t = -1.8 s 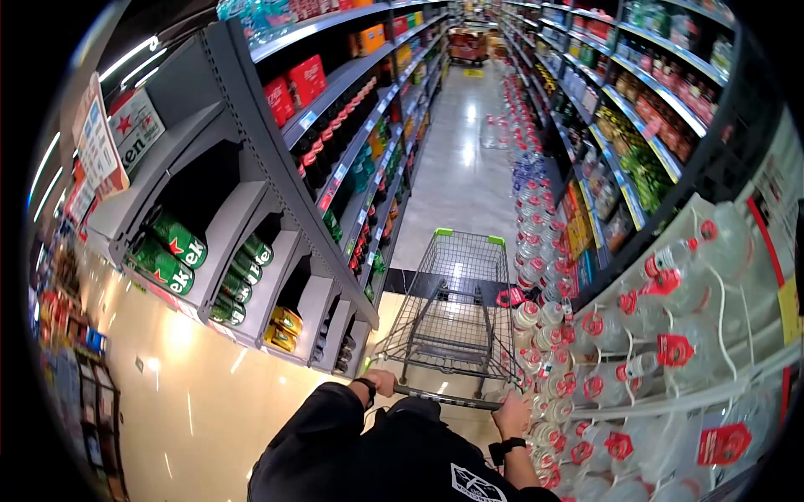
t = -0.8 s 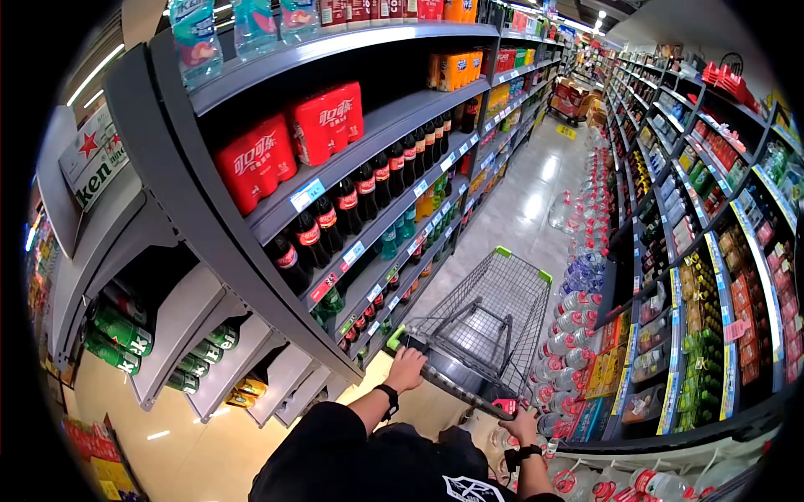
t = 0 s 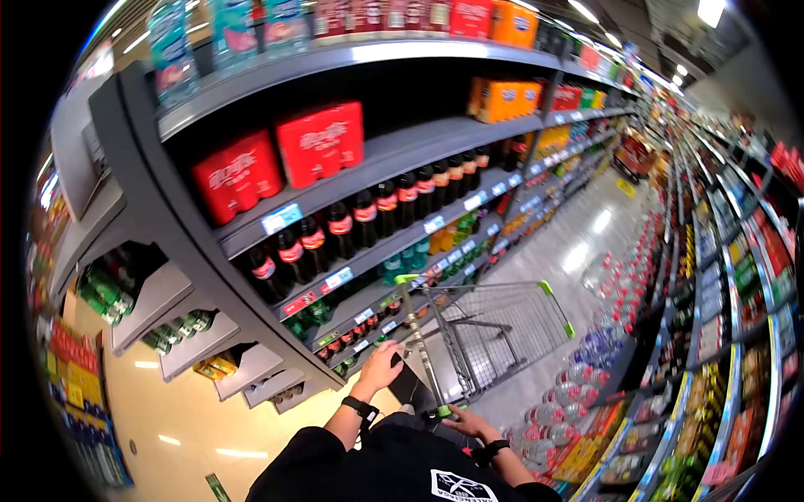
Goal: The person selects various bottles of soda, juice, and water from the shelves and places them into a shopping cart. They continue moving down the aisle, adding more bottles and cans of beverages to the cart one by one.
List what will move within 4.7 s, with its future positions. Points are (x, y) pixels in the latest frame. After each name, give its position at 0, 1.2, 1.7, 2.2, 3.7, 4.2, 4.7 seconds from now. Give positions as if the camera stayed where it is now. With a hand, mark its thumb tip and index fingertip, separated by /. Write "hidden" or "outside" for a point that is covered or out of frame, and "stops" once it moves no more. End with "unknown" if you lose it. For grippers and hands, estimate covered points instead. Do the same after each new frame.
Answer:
wire shopping cart with green corners: (484, 341) (505, 313) (514, 311) (538, 292) (496, 323) (485, 355) (457, 372)
cola bottle with yellow cap: (265, 272) (262, 273) (284, 279) (442, 340) (506, 363) (478, 377) (469, 387)
left hand: (402, 362)/(402, 346) (270, 245)/(254, 249) (299, 253)/(286, 258) (471, 318)/(459, 315) (430, 370)/(416, 363) (409, 406)/(397, 401) (393, 424)/(385, 425)
right hand: (442, 419)/(447, 401) (452, 382)/(450, 372) (468, 359)/(466, 351) (452, 353)/(445, 320) (512, 356)/(519, 341) (479, 378)/(489, 359) (454, 402)/(464, 376)

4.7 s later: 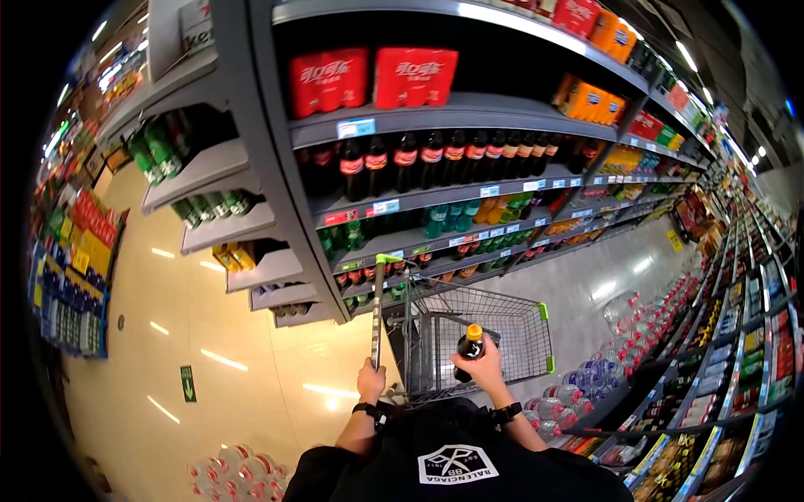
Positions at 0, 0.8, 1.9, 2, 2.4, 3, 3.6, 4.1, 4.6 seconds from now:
wire shopping cart with green corners: (462, 336) (436, 306) (418, 322) (417, 324) (416, 323) (425, 324) (411, 322) (405, 324) (396, 329)
cola bottle with yellow cap: (469, 353) (433, 322) (384, 312) stops
cola bottle with yellow cap: (352, 168) (352, 168) (352, 168) (352, 166) (357, 191) (423, 326) (391, 316) stops
left hand: (383, 364)/(375, 362) (368, 363)/(361, 370) (367, 384)/(359, 392) (366, 384)/(359, 392) (360, 383)/(349, 387) (356, 381)/(355, 387) (351, 385)/(345, 389) (337, 385)/(332, 389) (337, 388)/(332, 393)
right hand: (452, 355)/(470, 335) (416, 302)/(423, 287) (358, 168)/(360, 145) (343, 156)/(352, 133) (345, 188)/(350, 179) (410, 316)/(414, 311) (386, 328)/(381, 318) (434, 298)/(431, 292) (398, 313)/(400, 302)

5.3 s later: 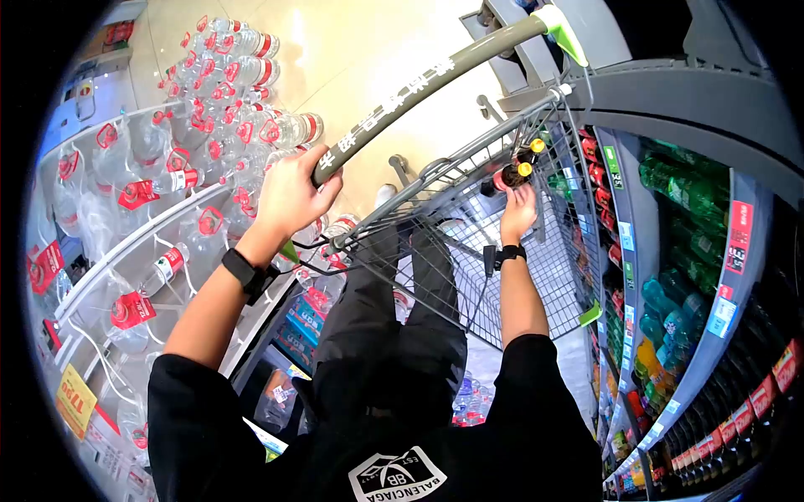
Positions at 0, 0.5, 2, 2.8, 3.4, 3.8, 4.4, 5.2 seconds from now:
wire shopping cart with green corners: (484, 232) (493, 219) (502, 215) stops
cola bottle with yellow cap: (507, 178) (516, 162) stops
cola bottle with yellow cap: hidden hidden (686, 474) (517, 265) (487, 177) (499, 169) stops
cola bottle with yellow cap: hidden hidden (774, 363) (444, 239) (456, 234) (464, 194) (471, 189) (471, 189)
left hand: (336, 171)/(327, 161) (335, 150)/(329, 120) unknown
right hand: (510, 186)/(522, 179) (495, 305)/(498, 302) (669, 484)/(681, 491) (520, 272)/(528, 262) (494, 191)/(510, 164) (531, 311)/(536, 301) (506, 382)/(512, 372) (541, 357)/(546, 346)

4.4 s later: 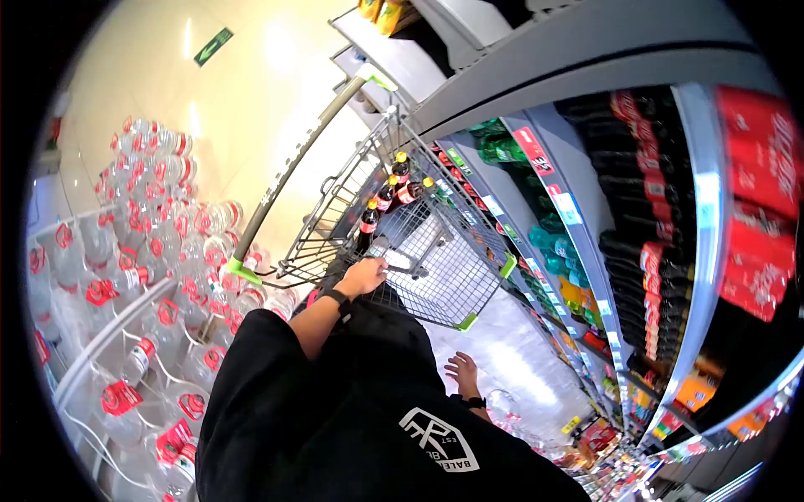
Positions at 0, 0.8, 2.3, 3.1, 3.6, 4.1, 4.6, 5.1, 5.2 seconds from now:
wire shopping cart with green corners: (402, 232) (402, 232) (391, 241) (389, 246) (391, 251) (391, 251) (388, 253) stops
cola bottle with yellow cap: (386, 195) (386, 195) hidden hidden hidden (382, 215) (384, 210) hidden hidden
left hand: (384, 272)/(384, 265) (349, 198)/(348, 189) (304, 167)/(289, 149) (290, 172)/(285, 174) (289, 184)/(281, 180) (286, 189)/(278, 185) stops
right hand: (453, 355)/(456, 349) (468, 322)/(470, 313) (391, 192)/(405, 178) (386, 203)/(392, 189) (379, 203)/(382, 191) (367, 222)/(369, 207) (364, 215)/(368, 211) (375, 222)/(379, 217) (355, 231)/(359, 224)

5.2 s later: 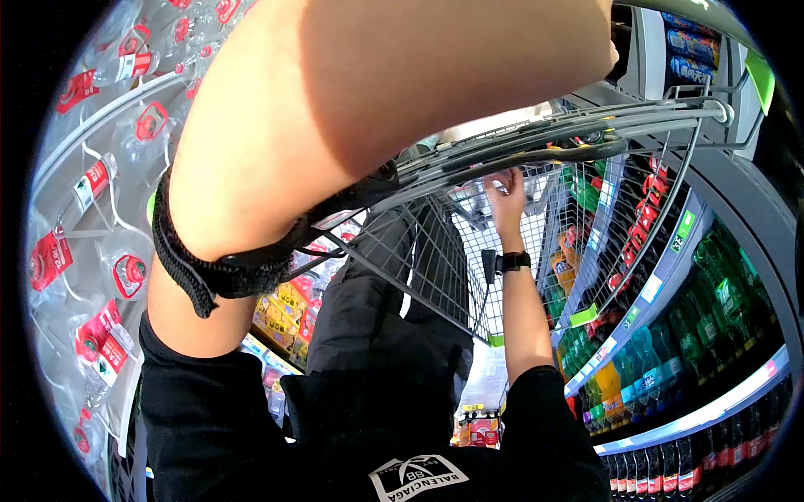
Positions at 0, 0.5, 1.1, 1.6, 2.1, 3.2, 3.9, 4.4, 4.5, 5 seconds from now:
wire shopping cart with green corners: (502, 232) (497, 235) (519, 217) (525, 226) (526, 237) stops
cola bottle with yellow cap: hidden hidden hidden hidden outside outside (500, 343) (498, 226) (497, 223) (575, 244)
cola bottle with yellow cap: hidden hidden hidden hidden outside outside (539, 437) (536, 378) (535, 364) (517, 288)
left hand: (587, 63)/(554, 16) (594, 59)/outside (583, 76)/outside (702, 186)/(739, 114) outside outside (518, 330)/(506, 311) (496, 223)/(491, 207) (495, 220)/(493, 202) (534, 337)/(553, 326)
right hand: (490, 170)/(500, 162) (474, 164)/(494, 154) (531, 325)/(536, 316) (553, 400)/(557, 391) outside outside (544, 422)/(547, 412) (517, 373)/(530, 368) (514, 362)/(528, 357) (486, 274)/(499, 260)

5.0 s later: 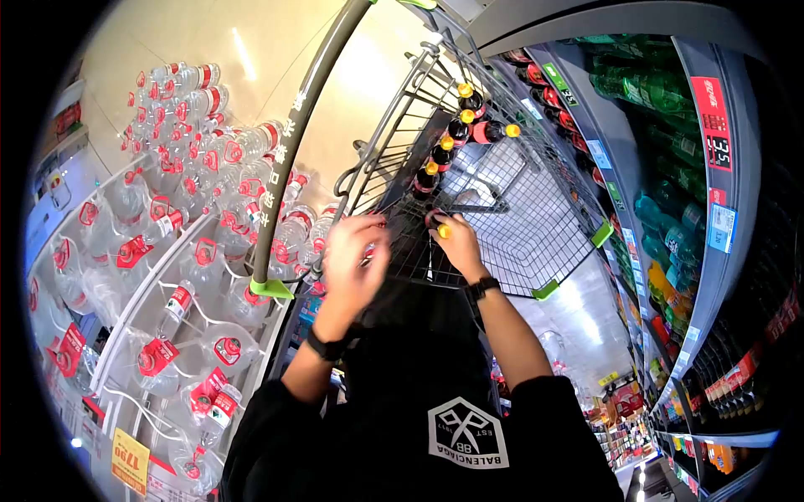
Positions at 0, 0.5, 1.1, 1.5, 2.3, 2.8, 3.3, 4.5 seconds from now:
wire shopping cart with green corners: (465, 188) (468, 192) (452, 190) (454, 197) (450, 198) (449, 201) (448, 200) (459, 195)
cola bottle with yellow cap: (491, 132) (491, 132) (503, 147) (502, 145) (469, 150) (463, 150) (456, 136) (463, 125)
cola bottle with yellow cap: (437, 225) (416, 190) (415, 187) (415, 187) (415, 187) (415, 187) (415, 187) (393, 213)
left hand: (383, 239)/(378, 225) (305, 177)/(285, 171) (301, 181)/(286, 174) (303, 181)/(285, 173) (298, 183)/(280, 178) (299, 183)/(279, 178) (297, 181)/(277, 175) (301, 177)/(273, 183)
right hand: (432, 230)/(438, 215) (402, 187)/(409, 180) (519, 140)/(508, 143) (493, 136)/(509, 134) (460, 135)/(465, 124) (454, 138)/(449, 135) (446, 125)/(448, 120) (388, 218)/(388, 199)

